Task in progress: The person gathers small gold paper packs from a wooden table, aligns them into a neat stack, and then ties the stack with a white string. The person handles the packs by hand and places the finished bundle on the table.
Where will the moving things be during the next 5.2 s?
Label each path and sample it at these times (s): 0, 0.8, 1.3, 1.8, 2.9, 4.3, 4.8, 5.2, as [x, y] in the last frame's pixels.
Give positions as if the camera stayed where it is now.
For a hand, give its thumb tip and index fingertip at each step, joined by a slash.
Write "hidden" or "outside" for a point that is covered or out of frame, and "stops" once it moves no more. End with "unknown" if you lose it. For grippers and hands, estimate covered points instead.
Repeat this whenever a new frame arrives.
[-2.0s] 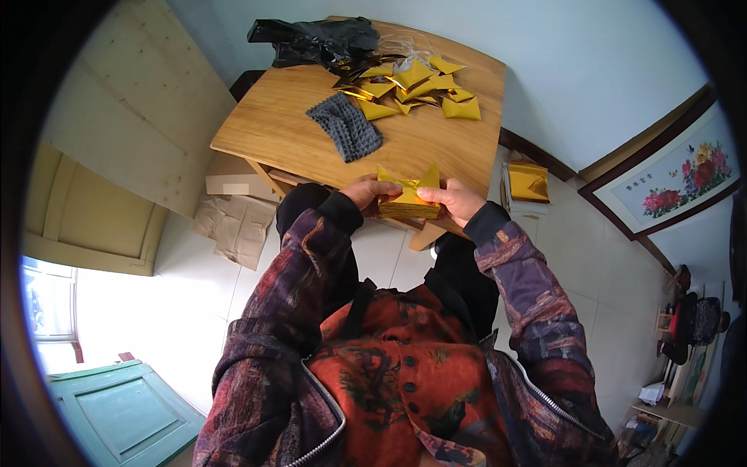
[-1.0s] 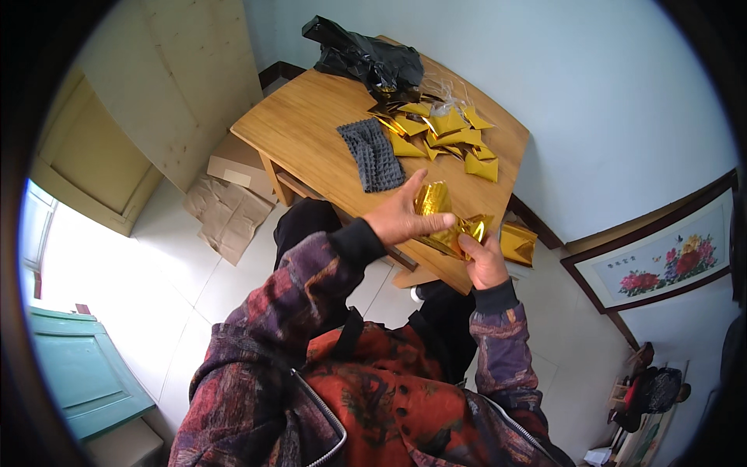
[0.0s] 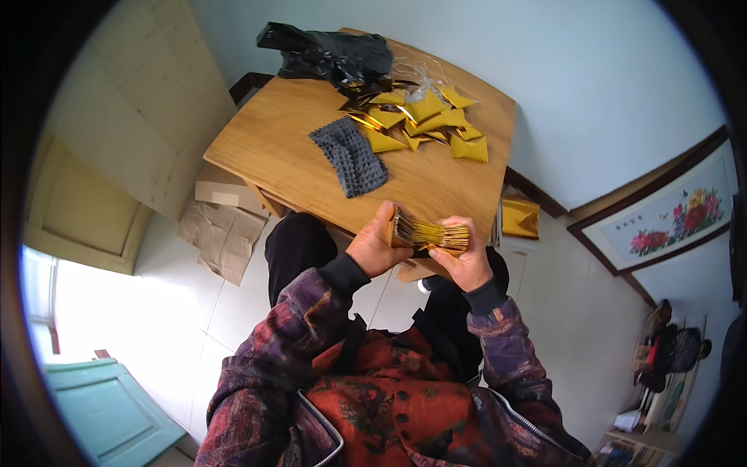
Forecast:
stack of folded gold paper packs: [430, 232] [418, 228] [417, 227] [417, 226] [410, 234] [428, 224] [452, 264] [443, 257]
left hand: [412, 252]/[407, 215] [400, 243]/[400, 207] [400, 242]/[398, 208] [396, 240]/[398, 205] [401, 227]/[401, 215] [437, 263]/[410, 226] [432, 287]/[421, 256] [424, 282]/[417, 250]
right hand: [431, 251]/[444, 226] [419, 246]/[434, 217] [419, 246]/[432, 216] [417, 245]/[433, 214] [418, 246]/[416, 233] [434, 262]/[424, 231] [423, 282]/[419, 237] [437, 291]/[450, 241]

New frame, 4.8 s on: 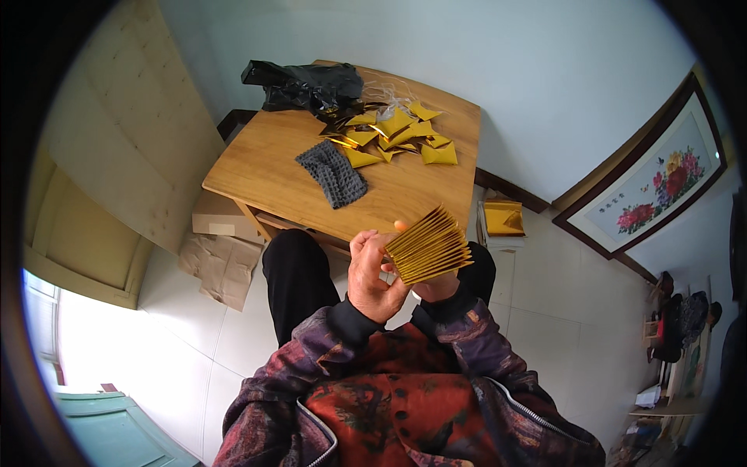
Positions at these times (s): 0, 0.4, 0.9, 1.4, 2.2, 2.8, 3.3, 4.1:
stack of folded gold paper packs: [428, 248] [419, 241] [412, 241] [411, 247] [413, 263] [420, 261] [406, 238] [407, 231]
left hand: [413, 269]/[398, 240] [405, 266]/[394, 236] [407, 268]/[399, 235] [406, 266]/[399, 236] [405, 260]/[403, 250] [360, 232]/[399, 243] [404, 255]/[396, 226] [385, 204]/[397, 207]
right hand: [406, 268]/[399, 232] [419, 273]/[424, 228] [411, 268]/[407, 249] [410, 271]/[403, 245] [415, 278]/[403, 253] [432, 267]/[414, 248] [397, 256]/[397, 242] [395, 245]/[394, 231]

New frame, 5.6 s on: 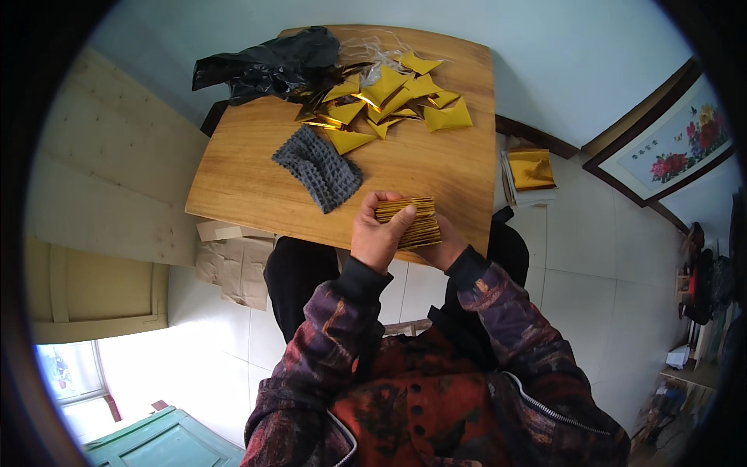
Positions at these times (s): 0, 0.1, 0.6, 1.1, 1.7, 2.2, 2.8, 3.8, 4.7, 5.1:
stack of folded gold paper packs: [412, 223] [414, 223] [414, 221] [417, 228] [404, 218] [407, 217] [407, 217] [405, 212] [409, 209] [448, 225]
left hand: [408, 206]/[399, 199] [409, 206]/[398, 198] [415, 206]/[404, 186] [425, 210]/[421, 193] [401, 254]/[371, 180] [401, 248]/[378, 183] [398, 249]/[377, 184] [398, 226]/[393, 202] [400, 232]/[392, 199] [420, 260]/[411, 203]
right hand: [399, 241]/[399, 218] [398, 240]/[399, 218] [396, 239]/[397, 217] [396, 243]/[395, 223] [395, 238]/[394, 214] [399, 234]/[396, 216] [396, 244]/[392, 225] [391, 240]/[389, 221] [391, 242]/[390, 222] [414, 261]/[412, 231]

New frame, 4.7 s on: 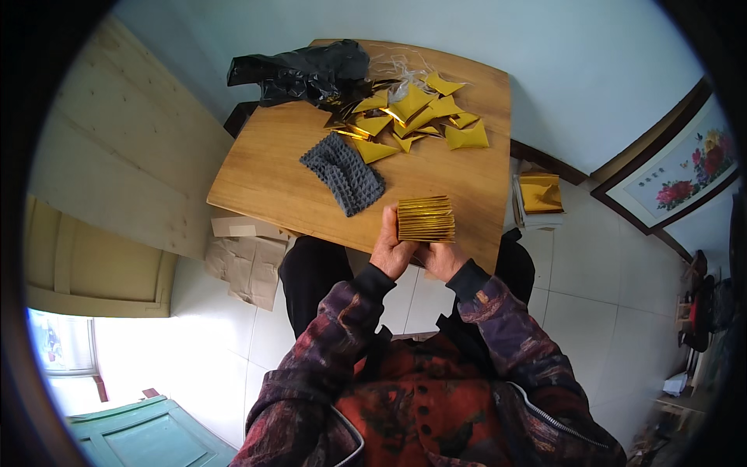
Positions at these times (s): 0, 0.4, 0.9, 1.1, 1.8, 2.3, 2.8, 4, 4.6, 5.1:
stack of folded gold paper packs: [426, 219] [464, 233] [479, 247] [479, 247] [483, 268] [459, 254] [416, 232] [414, 222] stops
left hand: [416, 240]/[412, 208] [436, 264]/[432, 210] [471, 303]/[444, 233] [477, 298]/[448, 238] [478, 303]/[459, 267] [452, 286]/[431, 248] [408, 260]/[393, 233] [408, 232]/[406, 215] [406, 231]/[407, 211] [411, 228]/[410, 210]
right hand: [407, 249]/[407, 230] [430, 265]/[430, 237] [471, 278]/[464, 243] [471, 276]/[463, 245] [477, 283]/[443, 245] [448, 285]/[435, 246] [466, 330]/[466, 305] [411, 238]/[421, 219] [401, 241]/[412, 219] [408, 234]/[418, 221]

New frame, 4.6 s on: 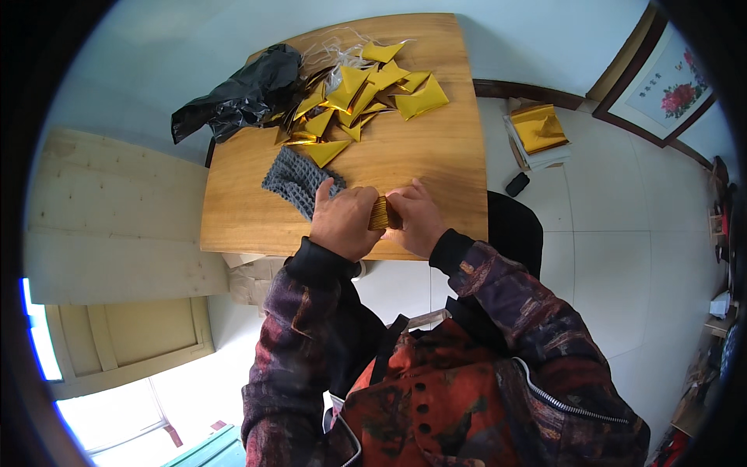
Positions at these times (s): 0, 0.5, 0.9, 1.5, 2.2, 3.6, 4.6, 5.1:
stack of folded gold paper packs: [383, 214] [387, 212] [388, 213] [390, 213] [388, 278] [367, 326] [383, 328] [362, 322]
left hand: [378, 226]/[372, 206] [382, 222]/[374, 204] [385, 223]/[376, 205] [391, 229]/[373, 198] [391, 303]/[369, 259] [406, 348]/[396, 291] [395, 326]/[398, 302] [393, 337]/[387, 301]
right hand: [382, 235]/[386, 209] [388, 225]/[392, 209] [389, 227]/[393, 207] [397, 223]/[394, 206] [392, 301]/[393, 276] [391, 342]/[375, 311] [389, 344]/[385, 305] [396, 362]/[376, 294]

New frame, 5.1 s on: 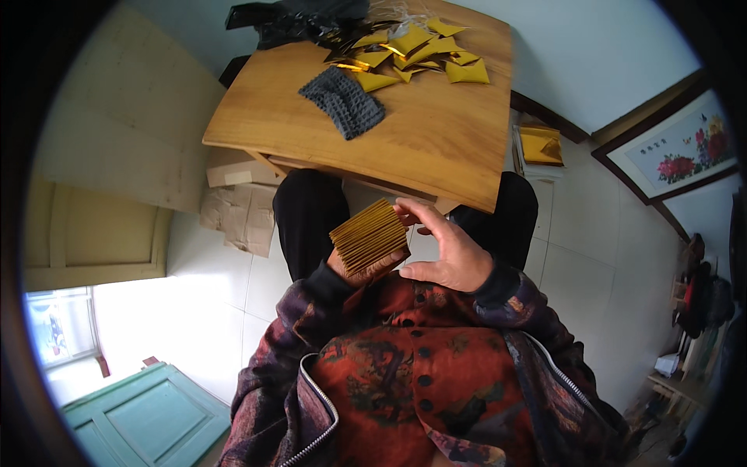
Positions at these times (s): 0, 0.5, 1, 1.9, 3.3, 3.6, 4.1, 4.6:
stack of folded gold paper packs: [369, 236] [368, 230] [380, 205] [374, 186] [385, 64] [386, 95] [401, 173] [390, 172]
white string: hidden hidden hidden hidden [413, 41] [466, 90] [459, 130] [408, 161]
left hand: [398, 257]/[399, 221] [396, 251]/[393, 213] [424, 239]/[422, 210] [404, 206]/[408, 182] [391, 68]/[414, 62] [405, 111]/[416, 100] [402, 183]/[409, 160] [387, 192]/[394, 172]
right hand: [404, 276]/[401, 202] [383, 252]/[380, 197] [395, 229]/[391, 198] [430, 139]/[418, 125] [425, 72]/[426, 75] [480, 89]/[474, 97] [485, 122]/[476, 138] [439, 189]/[428, 202]

